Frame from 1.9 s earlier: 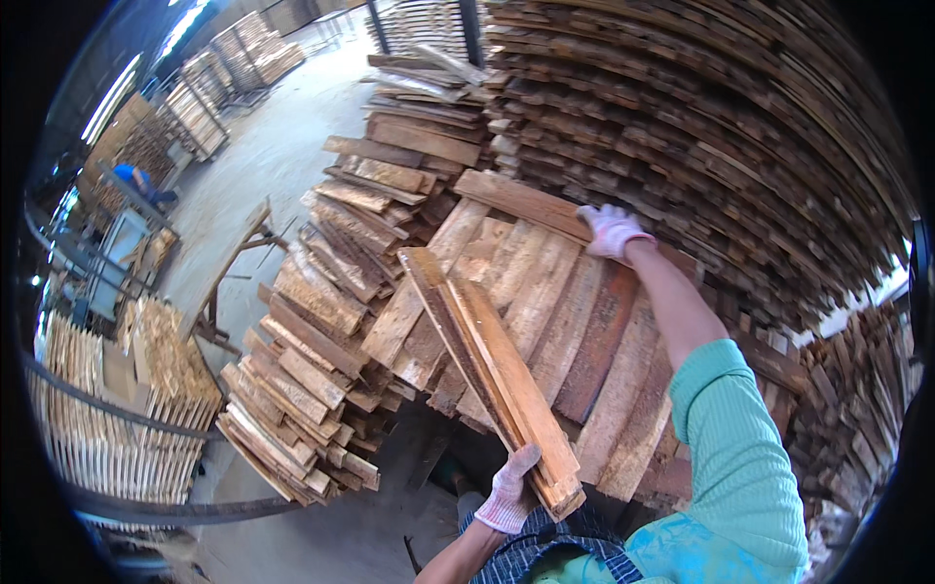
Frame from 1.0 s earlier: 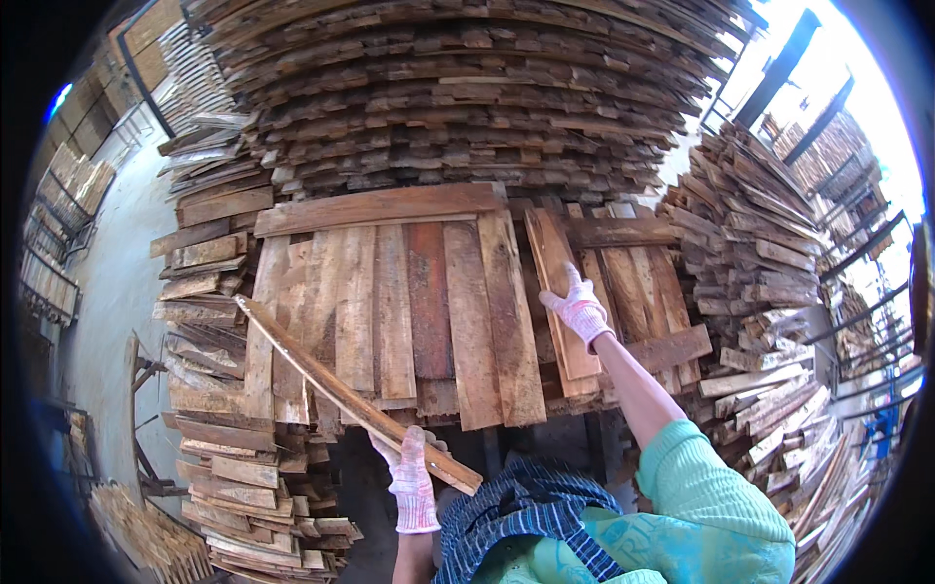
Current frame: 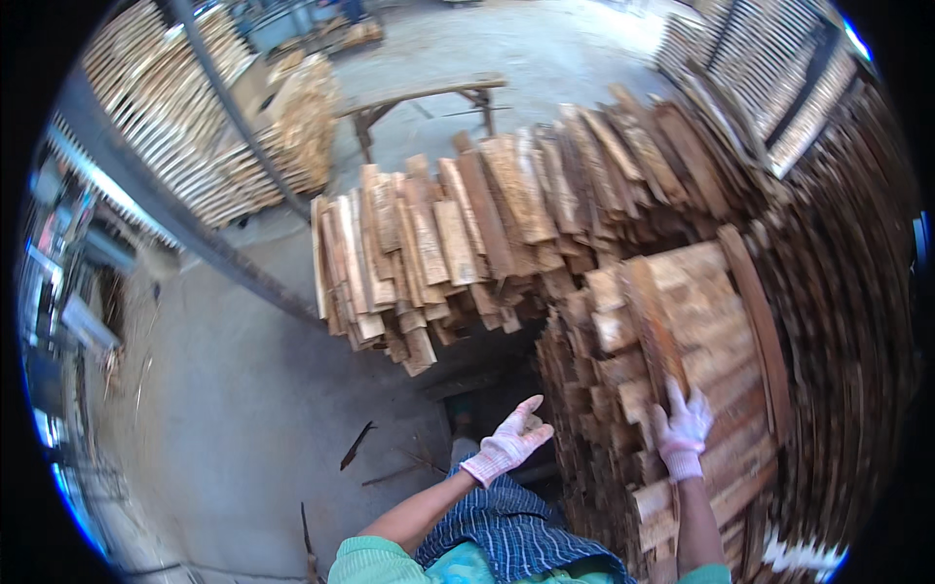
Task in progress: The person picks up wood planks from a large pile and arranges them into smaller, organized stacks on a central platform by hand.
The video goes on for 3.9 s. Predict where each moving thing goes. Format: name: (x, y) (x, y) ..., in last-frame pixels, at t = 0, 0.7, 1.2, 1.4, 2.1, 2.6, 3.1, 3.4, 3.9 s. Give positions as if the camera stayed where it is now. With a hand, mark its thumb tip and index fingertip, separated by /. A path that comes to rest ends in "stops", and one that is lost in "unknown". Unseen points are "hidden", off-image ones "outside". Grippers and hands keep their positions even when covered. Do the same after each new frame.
tan plank with dark edge: (662, 346) (479, 204) stops
wide pale plank: (354, 255) (354, 255) (356, 254) (356, 257) (393, 300) (467, 266) (666, 340) (662, 357) (686, 357)
orange plank with grey-stained end: hidden hidden (331, 250) (331, 250) (331, 250) (344, 259) (362, 283) (385, 307) (552, 266)
left hand: (548, 433)/(537, 399) (375, 317)/(349, 329) (382, 314)/(364, 323) (379, 316)/(366, 323) (359, 327)/(339, 335) (364, 311)/(360, 320) (365, 297)/(385, 304) (374, 367)/(381, 358) (468, 357)/(475, 317)
right hand: (655, 412)/(674, 382) (488, 400)/(488, 379) (457, 380)/(461, 366) (453, 373)/(456, 360) (416, 340)/(431, 314) (484, 358)/(515, 318) (663, 477)/(699, 430) (662, 460)/(695, 423) (664, 455)/(704, 424)

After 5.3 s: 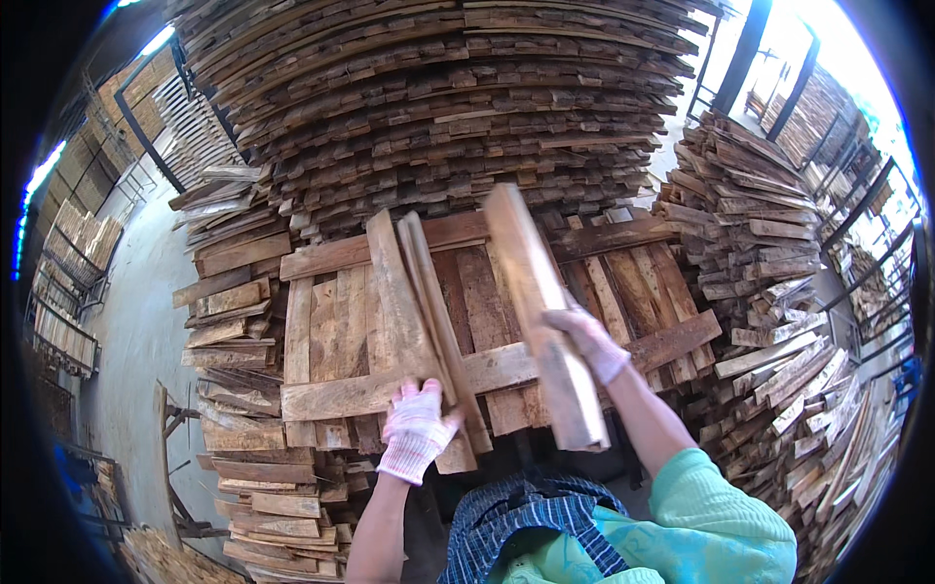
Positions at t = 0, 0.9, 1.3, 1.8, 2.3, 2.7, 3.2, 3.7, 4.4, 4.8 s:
orange plank with grey-stained end: (542, 314) (587, 309) (595, 305) (595, 305) (595, 305) (595, 305) (595, 305) (595, 305) (595, 305) hidden
long light-tan plank: (406, 321) (438, 335) (435, 327) (425, 319) (631, 297) (618, 295) (643, 302) hidden hidden hidden
pair of tan planks: (440, 328) (365, 343) (238, 385) (281, 371) (262, 383) (245, 349) (604, 298) (622, 309) (658, 306) hidden
left hand: (463, 408)/(431, 389) (386, 328)/(340, 308) (240, 352)/(248, 367) (288, 319)/(299, 328) (278, 329)/(290, 336) (271, 341)/(264, 344) (621, 277)/(581, 257) (637, 310)/(604, 277) (627, 399)/(626, 381) (454, 462)/(442, 453)
right hand: (542, 318)/(542, 293) (596, 309)/(601, 295) (433, 339)/(455, 287) (427, 334)/(455, 290) (625, 296)/(639, 269) (606, 293)/(610, 276) (687, 327)/(692, 325) (634, 284)/(642, 265) (650, 291)/(647, 274) (531, 331)/(515, 314)

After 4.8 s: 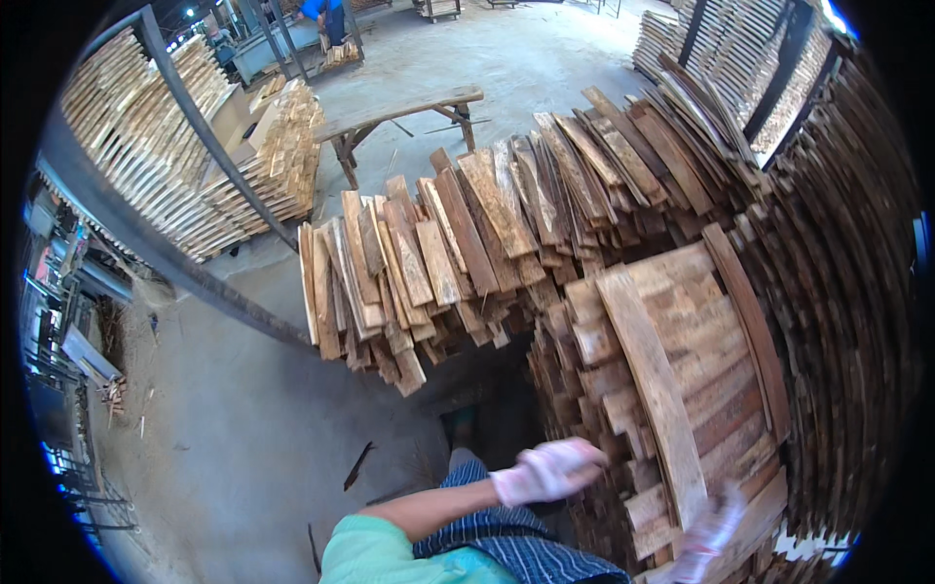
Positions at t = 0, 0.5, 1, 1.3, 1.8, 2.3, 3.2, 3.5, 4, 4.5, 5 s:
short speckled plank: (365, 238) (369, 217) (362, 221) (374, 234) (389, 240) (395, 280) (386, 344) (403, 304) (750, 390) (750, 394) (792, 539)
short light-tan plank: (437, 263) (431, 245) (435, 243) (411, 245) (421, 250) (429, 287) (431, 353) (447, 326) (745, 378) (738, 570) (731, 575)
bunch of brown and pinkish planks: (408, 255) (408, 255) (408, 255) (408, 255) (419, 253) (422, 285) (428, 348) (438, 309) (757, 350) (756, 398) (756, 398)
left hand: (589, 471)/(594, 455) (399, 260)/(378, 258) (378, 289)/(374, 290) (413, 311)/(391, 313) (430, 309)/(409, 332) (438, 357)/(422, 367) (428, 408)/(446, 416) (413, 383)/(427, 385) (695, 355)/(679, 339) (682, 378)/(714, 328) (698, 503)/(744, 459)
right hand: (709, 501)/(726, 484) (450, 294)/(465, 274) (448, 288)/(463, 263) (424, 290)/(443, 267) (444, 283)/(459, 278) (450, 330)/(469, 321) (439, 400)/(457, 404) (438, 386)/(452, 382) (681, 397)/(694, 409) (673, 583)/outside (693, 580)/(712, 582)

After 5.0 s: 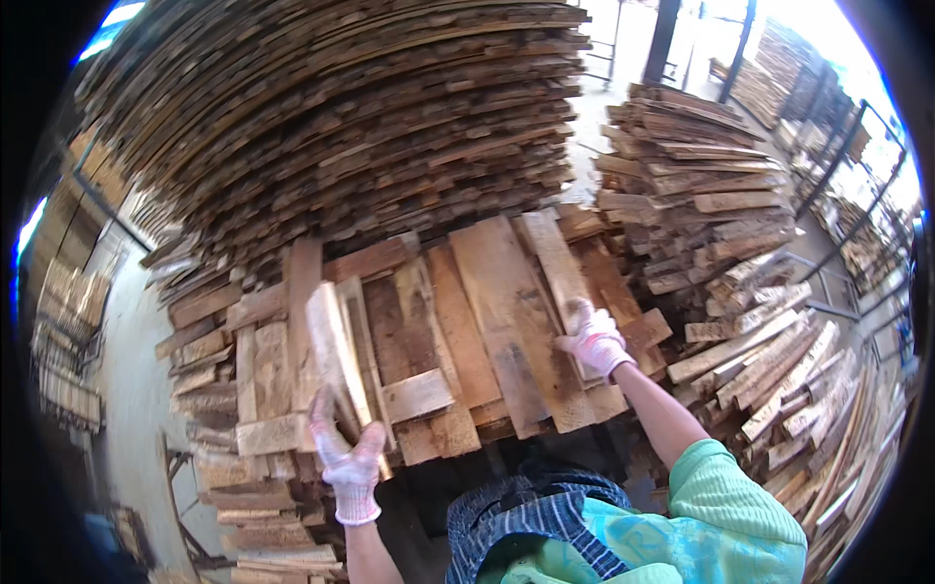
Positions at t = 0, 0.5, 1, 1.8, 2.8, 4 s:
short speckled plank: (345, 377) (265, 339) hidden hidden hidden hidden
short light-tan plank: (564, 292) (566, 293) (575, 315) (575, 315) (575, 315) hidden
bunch of brown and pinkish planks: (307, 336) (307, 336) (307, 338) (303, 342) (542, 319) (358, 310)
long pinkish-tan plank: hidden hidden hidden (265, 369) hidden (286, 337)
left hand: (375, 427)/(323, 390) (303, 378)/(273, 344) (329, 356)/(299, 323) (291, 393)/(266, 366) (557, 347)/(516, 316) (321, 385)/(294, 360)
right hand: (564, 341)/(580, 306) (576, 349)/(588, 312) (376, 370)/(398, 323) (296, 362)/(324, 323) (591, 307)/(602, 287) (370, 328)/(360, 286)

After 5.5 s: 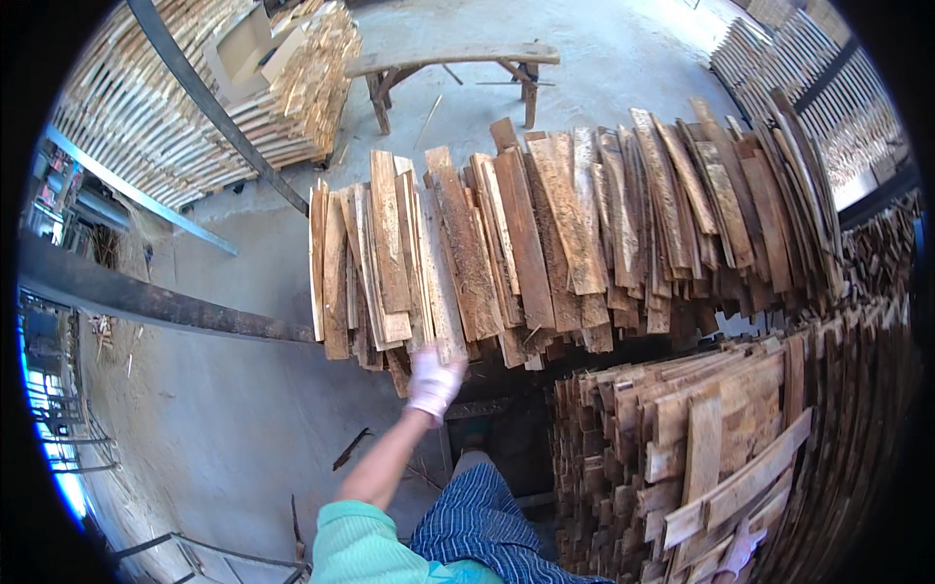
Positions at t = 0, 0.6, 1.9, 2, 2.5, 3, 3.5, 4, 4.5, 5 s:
bunch of brown and pinkish planks: (739, 474) hidden (745, 529) (745, 529) (745, 529) (745, 529) (745, 529) (745, 529) (744, 524) (753, 480)
bunch of golden-tan planks: (389, 234) (393, 226) hidden hidden outside outside outside outside stops
bunch of pale-edged planks: (367, 267) (376, 243) outside outside outside outside (737, 569) outside (758, 420) (757, 406)
left hand: (461, 359)/(442, 344) (430, 298)/(390, 308) outside outside outside outside outside/(709, 571) outside/(715, 574) (723, 430)/(732, 388) (750, 417)/(747, 374)
right hand: (746, 521)/(768, 526) (752, 532)/(770, 535) outside outside outside outside outside outside (732, 509)/(754, 512) (745, 461)/(762, 469)

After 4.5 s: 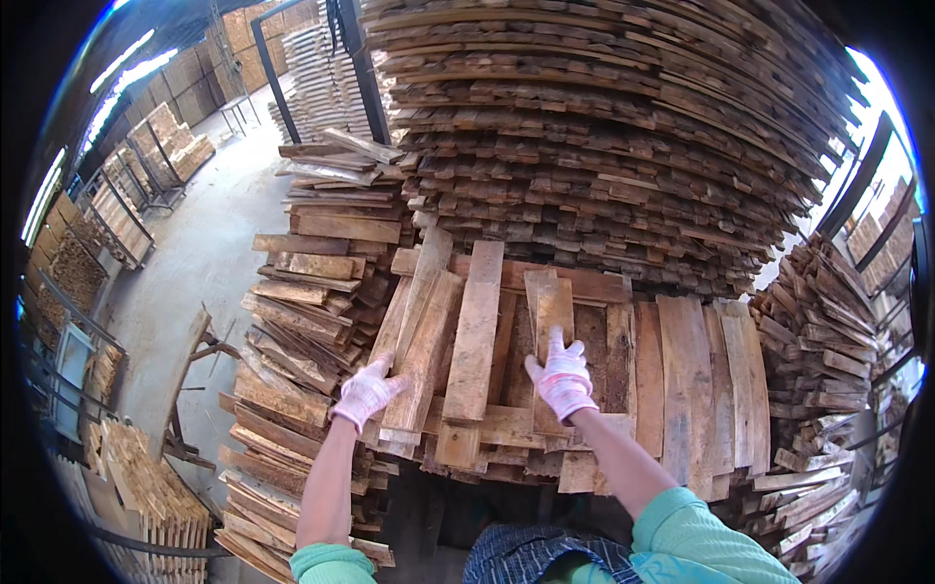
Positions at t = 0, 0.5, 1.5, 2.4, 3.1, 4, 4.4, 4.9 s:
bunch of brown and pinkish planks: (551, 350) (493, 342) (488, 337) (487, 347) (487, 354) hidden hidden hidden
left hand: (407, 379)/(392, 354) (429, 337)/(409, 322) (412, 343)/(386, 328) (450, 442)/(429, 425) (420, 539)/(421, 536) outside outside outside
right hand: (530, 361)/(560, 327) (474, 346)/(508, 318) (461, 350)/(489, 320) (466, 349)/(490, 321) (470, 425)/(474, 387) (492, 330)/(510, 303) (376, 376)/(363, 354) outside

